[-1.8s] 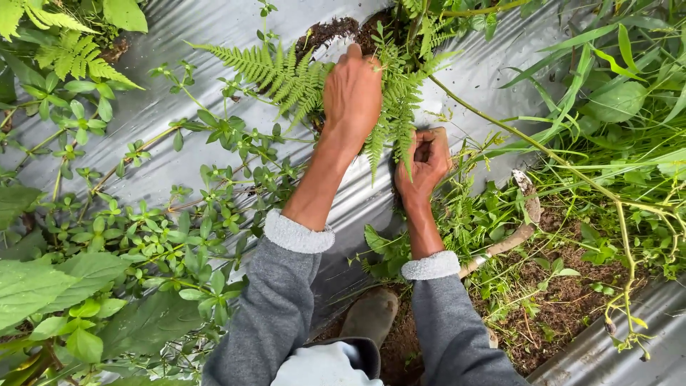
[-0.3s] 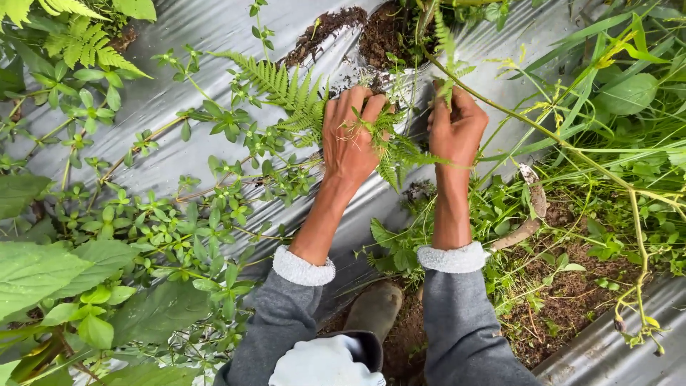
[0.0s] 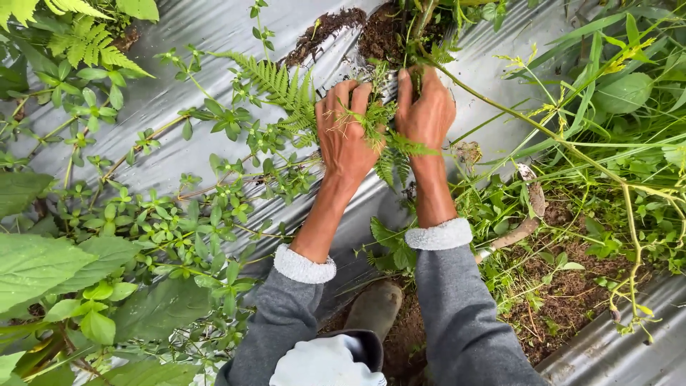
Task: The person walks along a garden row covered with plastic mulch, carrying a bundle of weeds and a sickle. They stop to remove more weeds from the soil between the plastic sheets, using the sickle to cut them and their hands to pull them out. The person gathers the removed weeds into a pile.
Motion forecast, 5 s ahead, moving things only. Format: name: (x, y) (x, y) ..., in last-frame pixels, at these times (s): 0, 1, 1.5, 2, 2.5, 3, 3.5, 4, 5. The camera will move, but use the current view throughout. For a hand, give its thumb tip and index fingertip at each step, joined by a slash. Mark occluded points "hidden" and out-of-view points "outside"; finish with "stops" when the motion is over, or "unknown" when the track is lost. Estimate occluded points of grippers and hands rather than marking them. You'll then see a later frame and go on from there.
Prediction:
bunch of fern fronds: (327, 116) (411, 211) (384, 267) stops
clump of small-leaved creeping weeds: (188, 225) (188, 225) (188, 225) (244, 223) (231, 242) (214, 269) (192, 312) (270, 328) outside
left hand: (378, 123)/(372, 90) (409, 234)/(424, 186) (367, 236)/(364, 232) (231, 289)/(224, 284) (198, 308)/(183, 301) (169, 322)/(144, 309) (161, 316)/(139, 307) (189, 333)/(173, 329) (130, 379)/outside
right hand: (407, 78)/(417, 76) (455, 227)/(444, 195) (318, 184)/(298, 172) (154, 280)/(164, 223) (185, 250)/(176, 257) (161, 257)/(188, 254) (176, 278)/(211, 281) (285, 300)/(289, 290) (265, 333)/(255, 310)

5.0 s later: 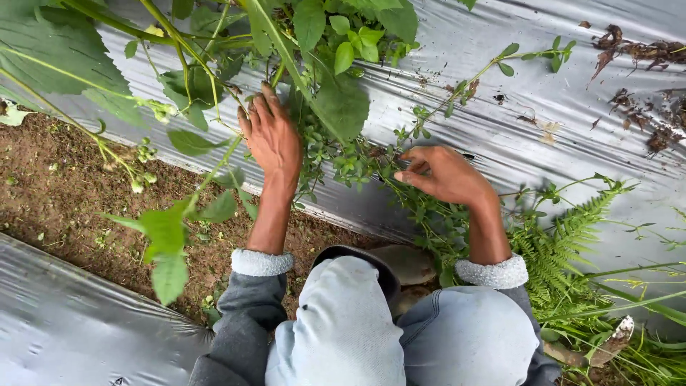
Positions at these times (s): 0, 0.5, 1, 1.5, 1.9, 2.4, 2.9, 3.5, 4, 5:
clump of small-leaved creeping weeds: (402, 182) (383, 157) (369, 166) stops
bunch of broad-leaved weed stems: (343, 86) (343, 86) (335, 98) (351, 130) (346, 155) (326, 162) (335, 155) (330, 168) (330, 166) (342, 162)
left hand: (279, 111)/(262, 85) (291, 112)/(287, 94) (314, 141)/(303, 114) (351, 134)/(350, 121) (344, 148)/(337, 145) (323, 154)/(320, 151) (326, 132)/(324, 122) (334, 132)/(332, 132) (335, 135)/(317, 117) (322, 144)/(311, 119)
right hand: (400, 179)/(400, 162) (396, 150)/(397, 139) (324, 89)/(335, 97) (311, 81)/(330, 98) (335, 101)/(351, 102) (343, 17)/(343, 7) (349, 92)/(359, 104) (348, 176)/(351, 163) (327, 13)/outside (348, 107)/(345, 103)

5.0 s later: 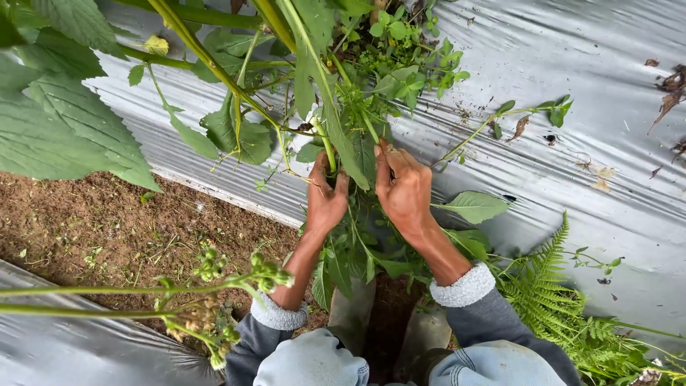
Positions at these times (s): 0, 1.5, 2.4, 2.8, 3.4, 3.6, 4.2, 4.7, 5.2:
bunch of broad-leaved weed stems: (370, 209) (384, 236) (429, 251) (432, 267) (418, 256) stops
small leafy weed sprig: (423, 64) (423, 64) (423, 64) (423, 64) (423, 64) (433, 54) (431, 41) (450, 66) (425, 116)
left hand: (343, 179)/(331, 152) (362, 195)/(370, 188) (427, 222)/(404, 185) (458, 250)/(459, 219) (413, 98)/(379, 53) (414, 79)/(408, 29) (418, 61)/(401, 2) (404, 58)/(409, 58) (431, 113)/(416, 108)
right hand: (381, 152)/(377, 145) (357, 90)/(352, 111) (445, 179)/(484, 151) (449, 164)/(456, 150) (445, 148)/(463, 131) (453, 144)/(469, 127) (455, 141)/(468, 137) (458, 142)/(469, 135) (463, 147)/(471, 137)

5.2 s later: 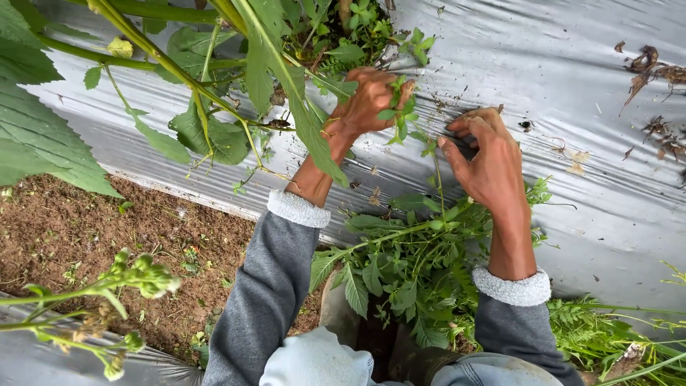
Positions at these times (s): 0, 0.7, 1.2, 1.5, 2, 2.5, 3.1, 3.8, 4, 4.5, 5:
small weed tuft with roots: (375, 27) (369, 19) (389, 35) (400, 44) (417, 57) (417, 64) (417, 72) (420, 128) (408, 158) stops
left hand: (411, 109)/(396, 105) (396, 246)/(406, 164) (379, 216)/(374, 144) (379, 211)/(375, 140) (379, 204)/(376, 139) (381, 205)/(376, 139) (379, 204)/(375, 142) (372, 206)/(372, 154) (356, 202)/(359, 170) (351, 198)/(353, 175) (339, 193)/(343, 174)
right hand: (444, 143)/(451, 132) (374, 54)/(367, 47) (369, 48)/(361, 22) (368, 34)/(369, 24) (374, 42)/(367, 19) (377, 15)/(388, 32) (367, 27)/(386, 31) (382, 133)/(388, 99) (328, 109)/(335, 63) (280, 88)/(291, 42) (316, 112)/(337, 124)

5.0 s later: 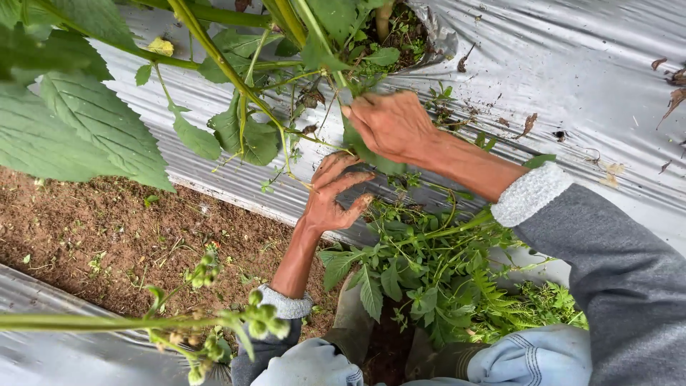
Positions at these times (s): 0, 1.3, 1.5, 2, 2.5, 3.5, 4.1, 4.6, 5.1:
long weed stalk with serrated leaves: (139, 54) (148, 139) (144, 145) (158, 157) (168, 125) (195, 177) (204, 194) (321, 173) (332, 195)
left hand: (372, 196)/(376, 177) (289, 78)/(294, 73) (311, 86)/(312, 84) (320, 95)/(324, 105) (325, 104)/(336, 105) (339, 143)/(334, 150) (386, 226)/(372, 223) (450, 313)/(445, 302) (405, 304)/(422, 298)
right hand: (353, 115)/(372, 128) (375, 133)/(382, 121) (376, 132)/(382, 121) (379, 120)/(400, 117) (380, 120)/(406, 120) (378, 117)/(388, 114) (382, 123)/(386, 115) (385, 143)/(385, 126) (357, 208)/(363, 190)

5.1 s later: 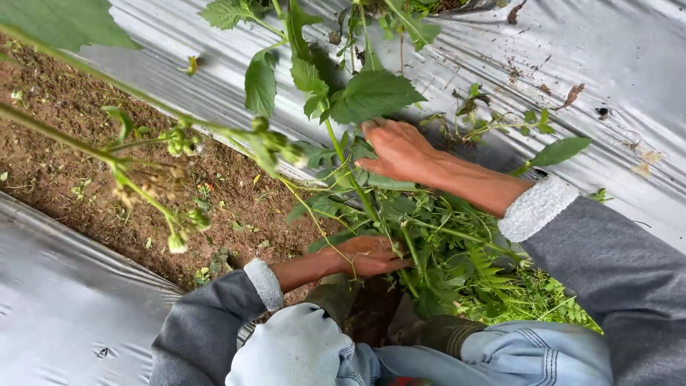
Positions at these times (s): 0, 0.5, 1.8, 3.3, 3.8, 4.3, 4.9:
long weed stalk with serrated leaves: (338, 145) (336, 148) (318, 172) (331, 181) stops
thin stem with lobed leaves: hidden hidden (250, 43) (250, 43) (253, 42) (287, 71) (294, 52)
left hand: (393, 268)/(411, 264) (392, 247)/(391, 247) (318, 172)/(341, 150) (324, 2)/outside outside (340, 99)/(338, 123) (302, 4)/outside
right hand: (362, 162)/(372, 144) (313, 200)/(331, 160) (382, 185)/(370, 176) (420, 58)/(422, 51) (421, 59)/(423, 53) (425, 62)/(425, 59) (424, 59)/(427, 59)

